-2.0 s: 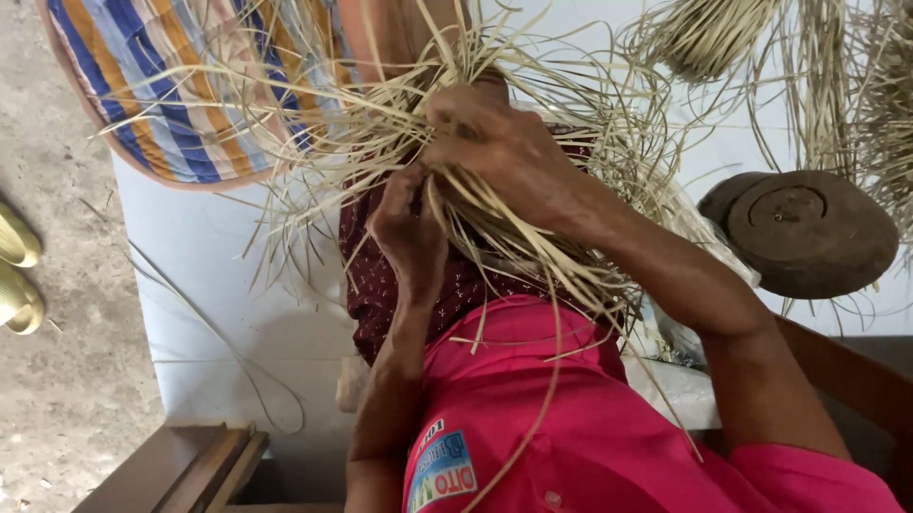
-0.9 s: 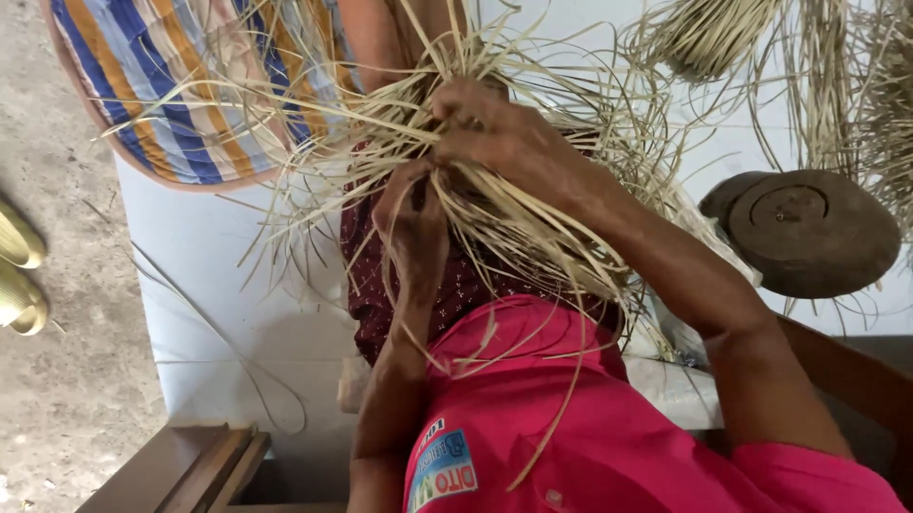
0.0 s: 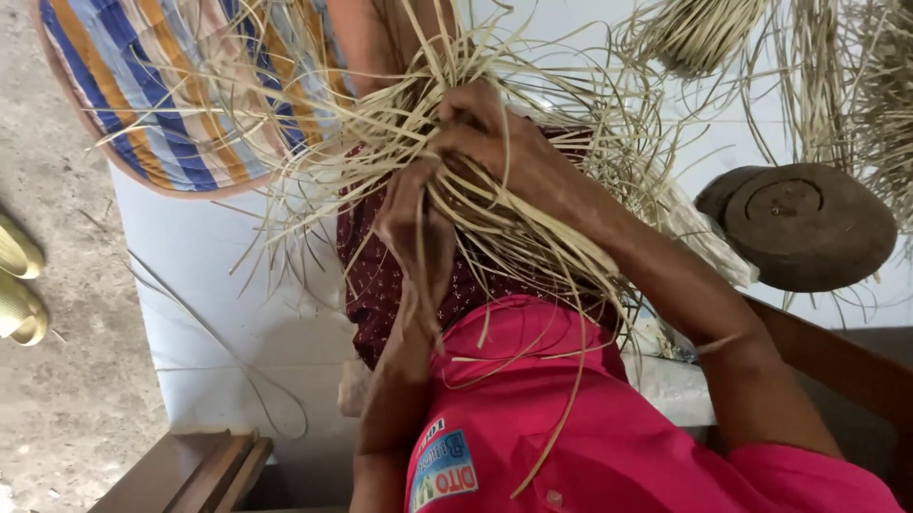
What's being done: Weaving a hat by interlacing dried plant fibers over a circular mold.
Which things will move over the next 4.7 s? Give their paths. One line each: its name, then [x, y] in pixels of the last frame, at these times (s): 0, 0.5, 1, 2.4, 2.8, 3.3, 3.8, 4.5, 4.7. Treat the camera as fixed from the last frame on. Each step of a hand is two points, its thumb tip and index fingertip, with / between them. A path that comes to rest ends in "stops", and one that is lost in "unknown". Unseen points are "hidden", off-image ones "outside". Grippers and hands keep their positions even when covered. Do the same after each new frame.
left hand: [435, 168]/[436, 161] [441, 165]/[438, 171] [426, 151]/[434, 153] [440, 162]/[447, 160] [449, 159]/[451, 153] [374, 139]/[408, 129] [140, 128]/[186, 153] [221, 53]/[227, 73] [222, 155]/[264, 171]
right hand: [447, 140]/[449, 140] [440, 164]/[436, 152] [455, 172]/[438, 145] [457, 118]/[460, 116] [460, 141]/[462, 138] [521, 241]/[510, 250] [728, 308]/[701, 295] [482, 125]/[443, 128] [456, 120]/[416, 117]

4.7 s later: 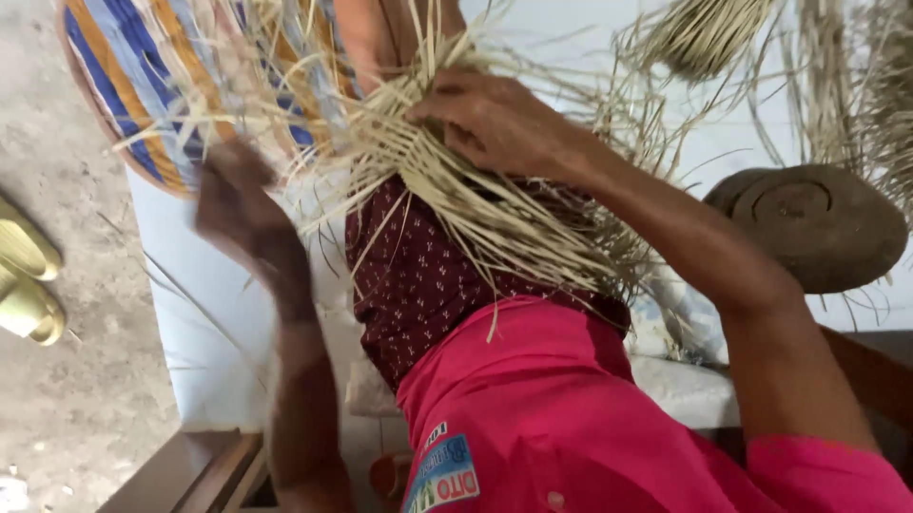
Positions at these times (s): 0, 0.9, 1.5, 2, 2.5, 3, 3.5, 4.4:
partly woven straw hat with loose fibers: [434, 135] [441, 133] [455, 138] [451, 130] [451, 119] [450, 122] [449, 133] [452, 142]
left hand: [221, 156]/[263, 171] [428, 128]/[396, 158] [446, 137]/[416, 181] [418, 130]/[433, 139] [384, 146]/[382, 143] [440, 163]/[438, 183] [402, 159]/[401, 169] [425, 175]/[429, 195]
right hand: [454, 119]/[414, 116] [440, 119]/[429, 119] [435, 88]/[426, 78] [412, 141]/[399, 92] [437, 176]/[462, 143] [445, 188]/[461, 154] [442, 191]/[469, 143] [498, 129]/[494, 129]

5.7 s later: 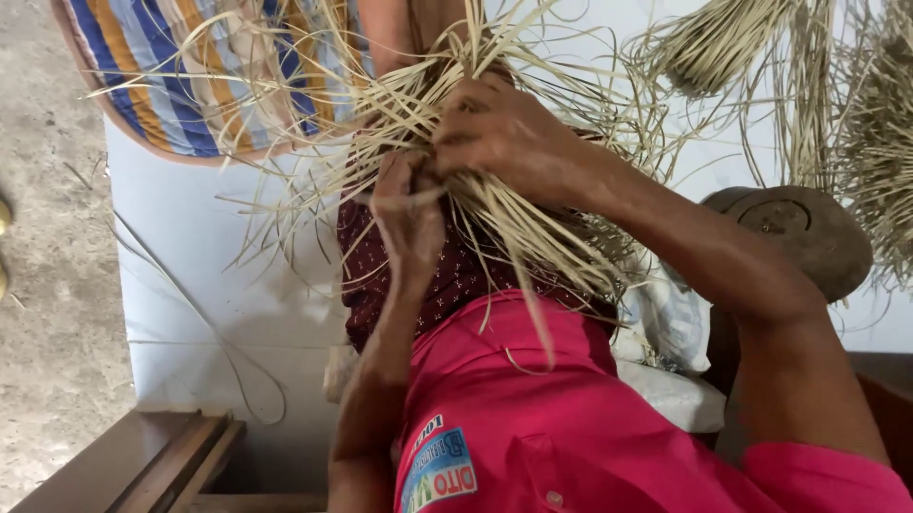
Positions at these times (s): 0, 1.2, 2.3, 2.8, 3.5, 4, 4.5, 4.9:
left hand: [437, 163]/[435, 160] [441, 161]/[439, 160] [446, 158]/[441, 160] [428, 152]/[448, 173] [447, 154]/[442, 144] [439, 154]/[446, 155] [439, 144]/[449, 161] [454, 151]/[449, 142]
right hand: [453, 171]/[452, 174] [452, 153]/[442, 153] [444, 135]/[444, 141] [465, 159]/[450, 156] [446, 131]/[450, 138] [450, 130]/[441, 135] [477, 155]/[456, 143] [455, 135]/[450, 140]

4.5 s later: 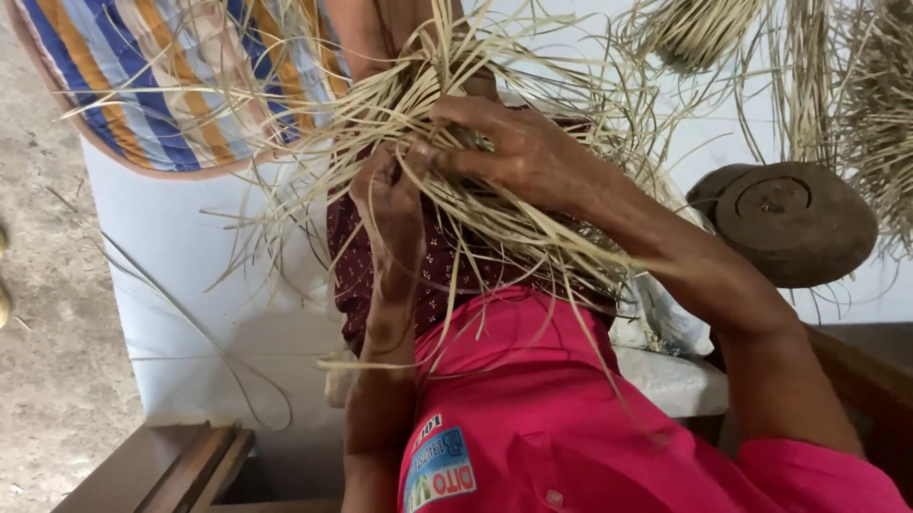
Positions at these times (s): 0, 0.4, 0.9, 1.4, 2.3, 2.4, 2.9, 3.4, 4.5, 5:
left hand: [421, 146]/[433, 163] [438, 152]/[432, 143] [427, 154]/[445, 154] [428, 150]/[441, 146] [428, 141]/[430, 136] [421, 140]/[424, 137] [420, 127]/[421, 119] [424, 132]/[418, 115] [231, 144]/[273, 179] [421, 130]/[431, 167]
right hand: [460, 155]/[438, 144] [437, 137]/[433, 141] [430, 123]/[429, 123] [463, 159]/[457, 157] [452, 147]/[441, 159] [456, 164]/[449, 168] [440, 107]/[438, 103] [471, 159]/[469, 154] [737, 327]/[730, 313] [474, 143]/[446, 132]

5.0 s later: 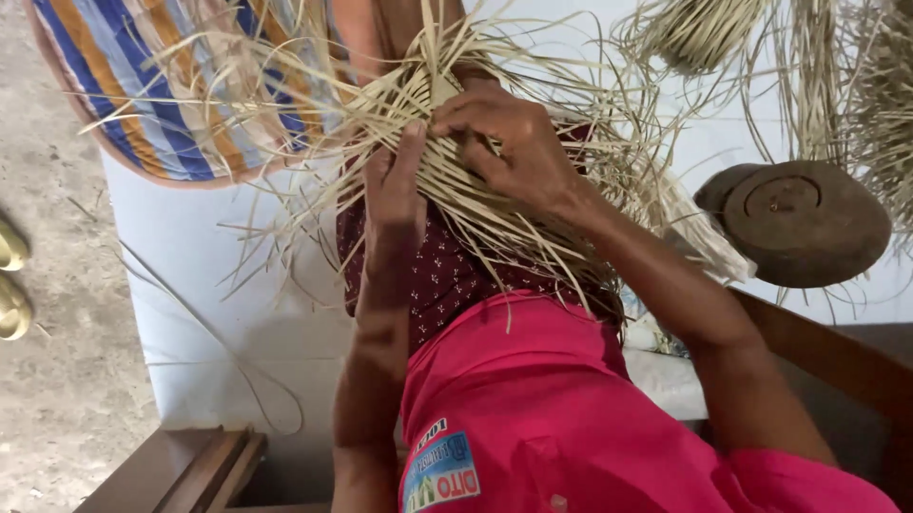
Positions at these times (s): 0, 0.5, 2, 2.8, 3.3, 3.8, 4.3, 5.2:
partly woven straw hat with loose fibers: [437, 125] [444, 127] [440, 155] [413, 136] [430, 150] [432, 147] [438, 145] [451, 137]
left hand: [412, 132]/[424, 169] [423, 146]/[436, 113] [424, 160]/[425, 192] [365, 142]/[381, 147] [420, 118]/[396, 162] [435, 152]/[412, 142] [434, 151]/[431, 142] [384, 197]/[374, 183]
right hand: [467, 145]/[439, 134] [458, 169]/[458, 108] [450, 227]/[442, 202] [443, 242]/[430, 224] [457, 250]/[440, 239] [456, 166]/[429, 143] [442, 142]/[450, 139] [453, 203]/[470, 177]

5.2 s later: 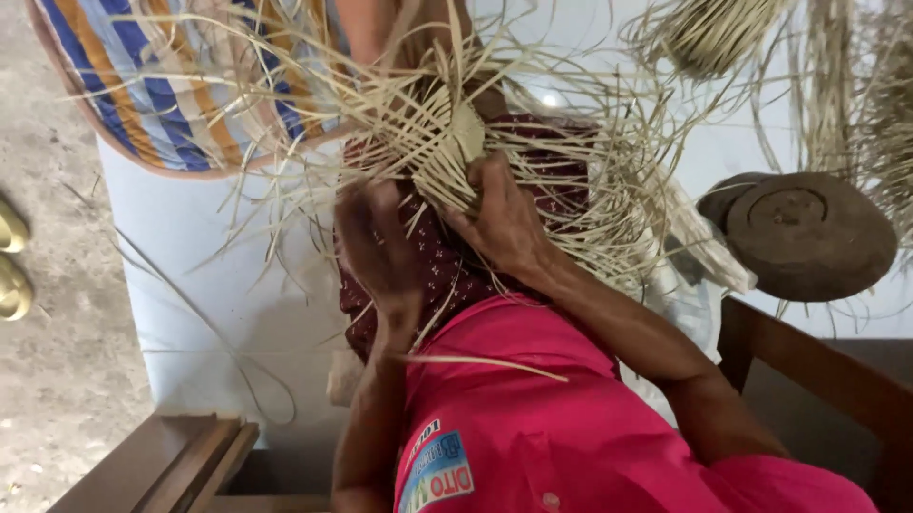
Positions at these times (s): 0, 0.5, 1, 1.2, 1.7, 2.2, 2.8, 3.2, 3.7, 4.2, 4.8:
partly woven straw hat with loose fibers: [454, 140] [449, 143] [451, 145] [448, 145] [453, 152] [454, 157] [448, 157] [446, 156] [449, 158] [447, 157] [454, 155]
left hand: [389, 197]/[379, 183] [429, 161]/[426, 167] [414, 180]/[419, 184] [414, 177]/[420, 181] [435, 191]/[437, 198] [411, 189]/[429, 189] [418, 183]/[401, 163] [421, 195]/[422, 190] [419, 186]/[415, 174] [433, 190]/[420, 185] [442, 188]/[432, 167]
right hand: [455, 205]/[473, 179] [459, 206]/[473, 181] [455, 203]/[485, 167] [484, 225]/[500, 219] [448, 176]/[436, 180] [445, 195]/[451, 194] [449, 190]/[445, 190] [427, 183]/[426, 179] [436, 182]/[429, 182] [435, 169]/[431, 172] [446, 170]/[427, 171]

